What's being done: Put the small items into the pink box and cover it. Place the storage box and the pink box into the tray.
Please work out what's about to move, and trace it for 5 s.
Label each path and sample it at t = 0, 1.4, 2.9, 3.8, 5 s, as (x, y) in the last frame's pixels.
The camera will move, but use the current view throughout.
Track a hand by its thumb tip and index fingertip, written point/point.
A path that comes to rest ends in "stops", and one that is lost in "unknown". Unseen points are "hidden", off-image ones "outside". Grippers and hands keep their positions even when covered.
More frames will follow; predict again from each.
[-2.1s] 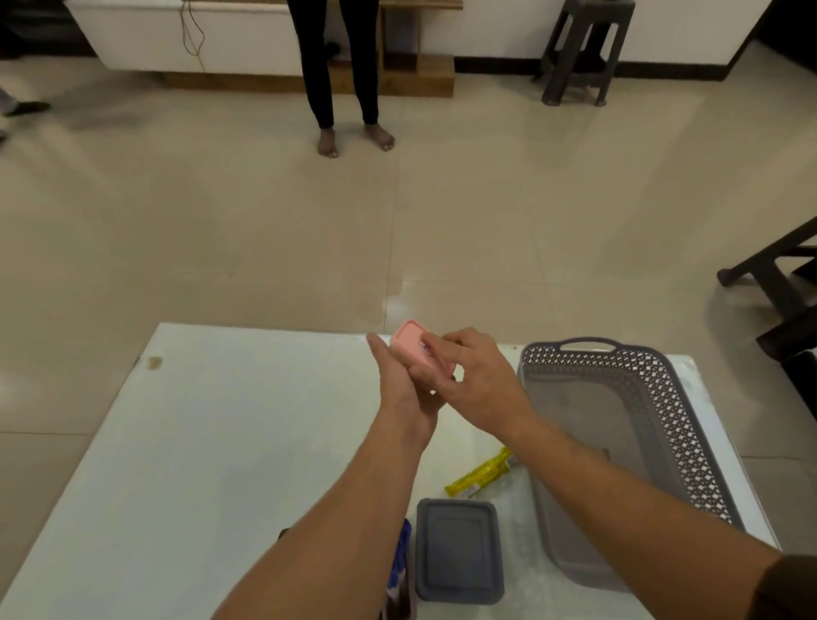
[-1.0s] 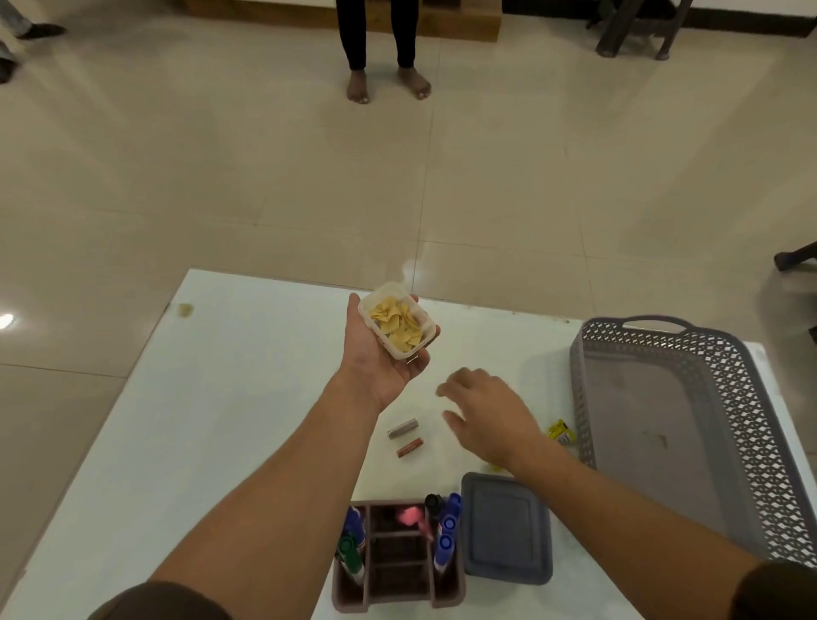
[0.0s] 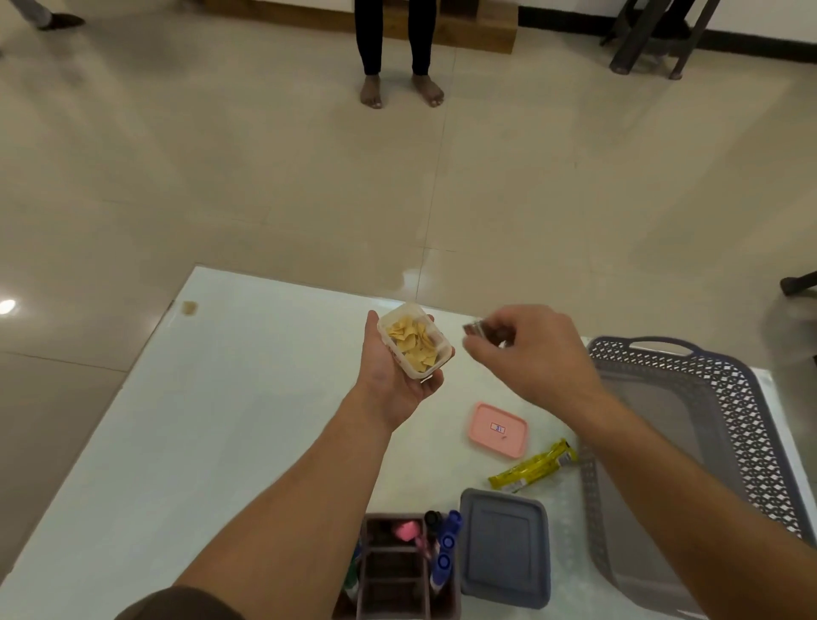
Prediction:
pink lid: (498, 431) (508, 336) (457, 328) (461, 361) (447, 448)
small translucent box of chips: (415, 341) (434, 350) hidden hidden hidden
pair of small batteries: (481, 330) (436, 362) hidden hidden hidden
left hand: (377, 312)/(432, 322) (411, 321)/(452, 337) (459, 295)/(466, 317) (447, 334)/(450, 358) (351, 423)/(341, 441)
right hand: (470, 331)/(483, 346) (492, 348)/(505, 320) (465, 325)/(452, 341) (490, 333)/(469, 354) (480, 463)/(476, 457)

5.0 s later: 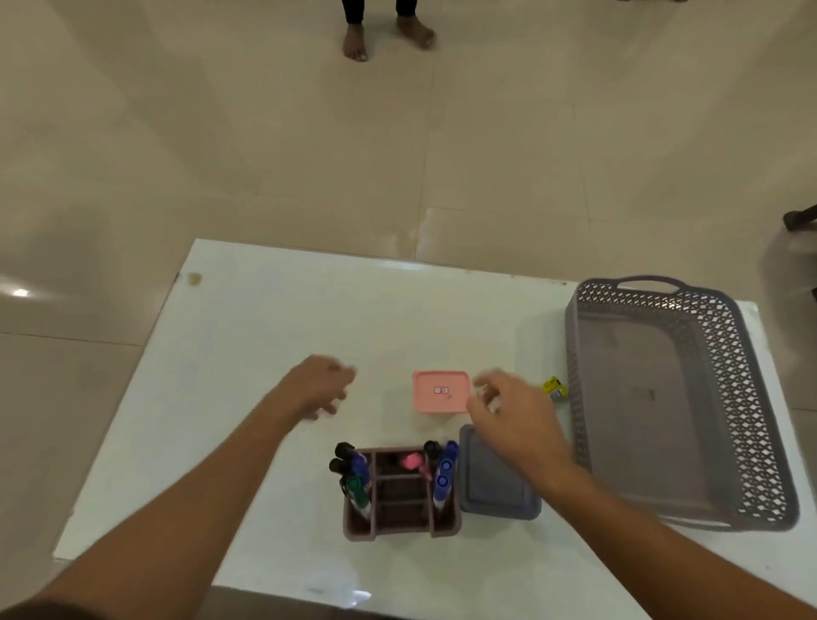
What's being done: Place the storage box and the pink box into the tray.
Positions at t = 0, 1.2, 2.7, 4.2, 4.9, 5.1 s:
pink lid: (442, 391) (442, 391) (442, 391) (487, 364) (633, 385) (625, 383)
mauve organizer with markers: (401, 492) (403, 381) (646, 321) (635, 322) stops
left hand: (357, 372)/(349, 390) (346, 388)/(335, 408) (613, 313)/(592, 324) (463, 351)/(450, 376) (610, 388)/(597, 393) (606, 392)/(591, 392)
right hand: (474, 399)/(471, 394) (461, 371)/(463, 387) (695, 328)/(684, 332) (528, 363)/(519, 364) (670, 386)/(661, 392) (657, 385)/(646, 388)

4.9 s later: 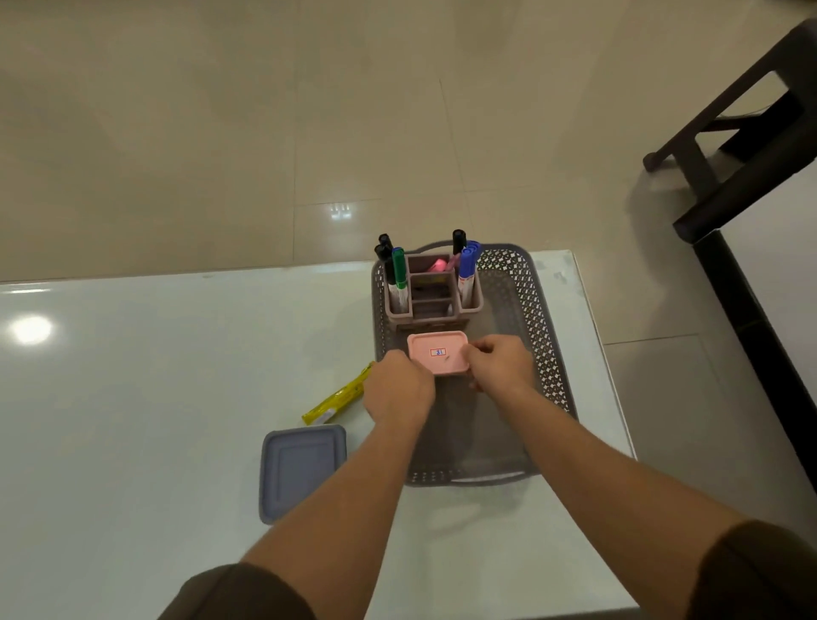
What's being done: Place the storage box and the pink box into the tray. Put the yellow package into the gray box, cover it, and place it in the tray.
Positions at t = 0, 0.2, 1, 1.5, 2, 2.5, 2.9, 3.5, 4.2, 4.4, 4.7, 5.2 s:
pink lid: (439, 353) (434, 353) (510, 313) (504, 292) stops
gray square lid: (301, 470) (301, 470) (301, 470) (301, 470) (301, 470) (290, 480) (279, 472) (255, 450) (270, 431) stops
left hand: (409, 361)/(405, 368) (408, 366)/(400, 368) (462, 358)/(464, 363) (435, 322)/(440, 335) (245, 431)/(237, 443) (253, 454)/(249, 479) (237, 458)/(246, 463) (286, 500)/(225, 414) (289, 473)/(246, 403) (287, 476)/(245, 405) (288, 481)/(246, 407) (287, 484)/(252, 405)
right hand: (470, 347)/(464, 354) (461, 348)/(456, 353) (512, 349)/(510, 337) (511, 318)/(504, 323) (306, 467)/(331, 437) (322, 461)/(333, 472) (240, 502)/(319, 420) (236, 476)/(285, 380) (259, 423)/(288, 380) (268, 422)/(292, 382) (266, 420)/(291, 390) (270, 422)/(284, 404)

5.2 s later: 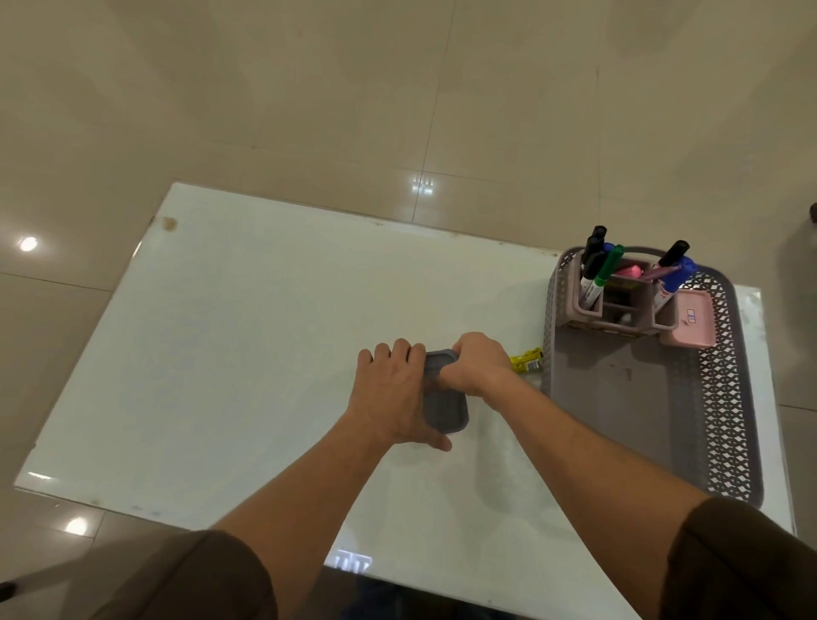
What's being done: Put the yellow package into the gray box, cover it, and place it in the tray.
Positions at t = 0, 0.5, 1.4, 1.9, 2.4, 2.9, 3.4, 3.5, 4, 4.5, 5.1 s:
gray square lid: (439, 392) (443, 403) (454, 315) (454, 315) (454, 315) (454, 315) (444, 305) (441, 309) (442, 375) (433, 385) (433, 389)
clear square container: hidden hidden (404, 408) (407, 412) (418, 386) (418, 381) (424, 413) (426, 413) hidden hidden hidden
yellow snack package: (526, 362) (526, 362) (526, 362) (467, 354) (405, 432) (413, 428) (429, 344) stops
left hand: (450, 445)/(417, 360) (403, 362)/(414, 381) (408, 369)/(407, 358) (386, 381)/(383, 386) (390, 379)/(387, 385) (392, 386)/(388, 394) (389, 395)/(384, 403) (391, 391)/(384, 402) (407, 338)/(400, 349) (408, 343)/(407, 355) (406, 350)/(413, 357)
right hand: (439, 381)/(450, 368) (433, 369)/(441, 357) (497, 303)/(503, 293) (490, 366)/(489, 363) (411, 405)/(421, 405) (408, 385)/(425, 397) (412, 323)/(473, 278) (414, 326)/(465, 278) (420, 418)/(447, 335) (416, 420)/(440, 351) (409, 415)/(441, 349)

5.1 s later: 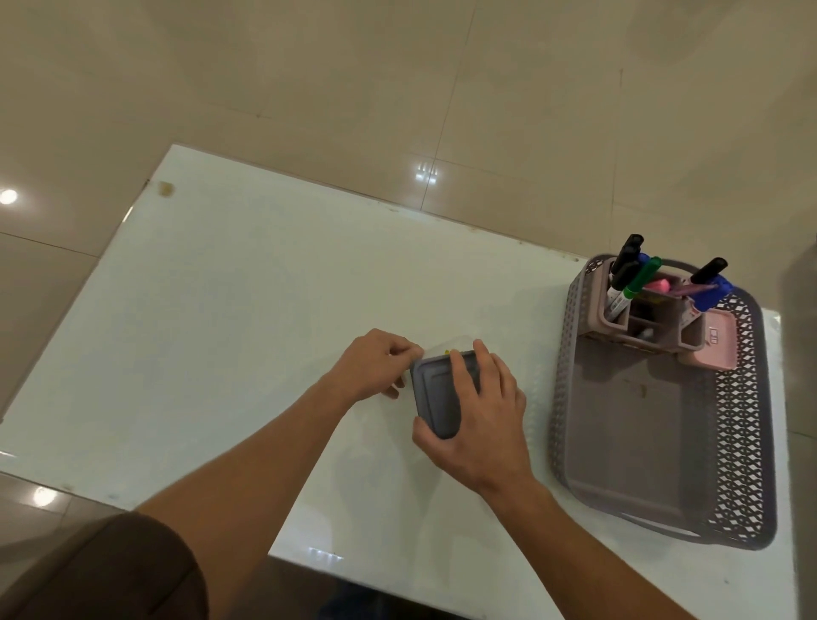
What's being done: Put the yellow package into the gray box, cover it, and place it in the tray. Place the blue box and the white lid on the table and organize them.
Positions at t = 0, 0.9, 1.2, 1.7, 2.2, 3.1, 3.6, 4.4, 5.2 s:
gray square lid: (444, 392) (439, 388) (448, 394) (450, 399) (590, 398) (614, 402) (626, 404) (620, 401) (620, 401)
yellow snack package: (449, 352) (449, 352) (449, 352) (488, 454) (724, 474) (722, 471) outside outside hidden
left hand: (417, 348)/(422, 356) (433, 361)/(435, 363) (429, 368)/(425, 373) (420, 387)/(419, 370) (559, 384)/(550, 379) (610, 374)/(590, 368) (623, 376)/(600, 368) outside outside
right hand: (418, 419)/(456, 351) (424, 409)/(454, 349) (460, 386)/(483, 340) (492, 394)/(491, 402) (642, 382)/(640, 387) (666, 384)/(662, 391) (684, 384)/(678, 413) outside outside

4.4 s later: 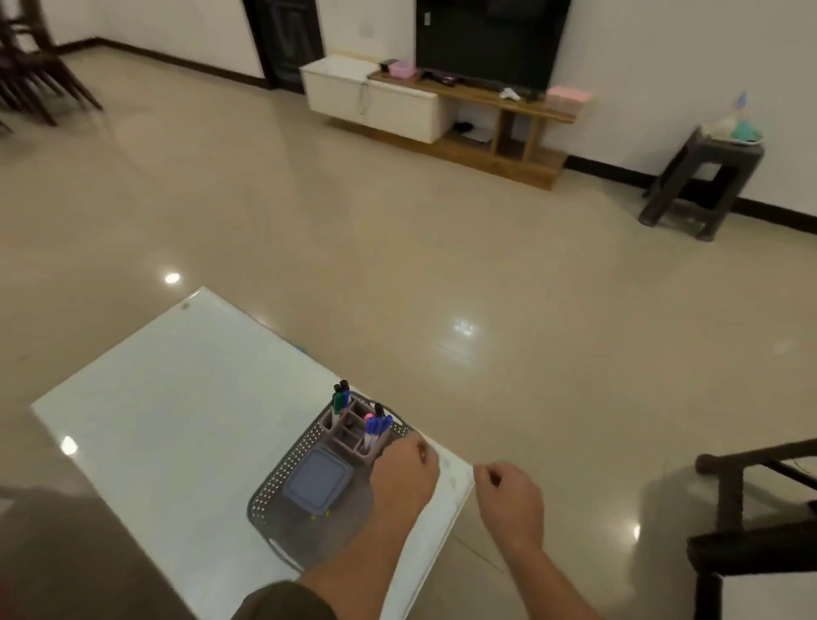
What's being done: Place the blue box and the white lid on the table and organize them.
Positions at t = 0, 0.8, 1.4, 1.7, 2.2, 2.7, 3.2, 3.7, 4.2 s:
blue plastic box: hidden (286, 350) (286, 350) (286, 350) (286, 350) (284, 345) (263, 284) (249, 338) (267, 346)
left hand: (429, 444)/(426, 454) (437, 325)/(440, 332) (399, 261)/(397, 267) (340, 266)/(340, 272) (296, 324)/(291, 331) (291, 344)/(294, 348) (286, 288)/(288, 291) (264, 348)/(263, 369) (295, 357)/(303, 358)
right hand: (482, 467)/(482, 495) (460, 309)/(464, 319) (406, 244)/(412, 250) (348, 253)/(352, 258) (302, 318)/(304, 322) (296, 345)/(299, 343) (283, 285)/(286, 284) (266, 324)/(267, 329) (289, 335)/(271, 341)

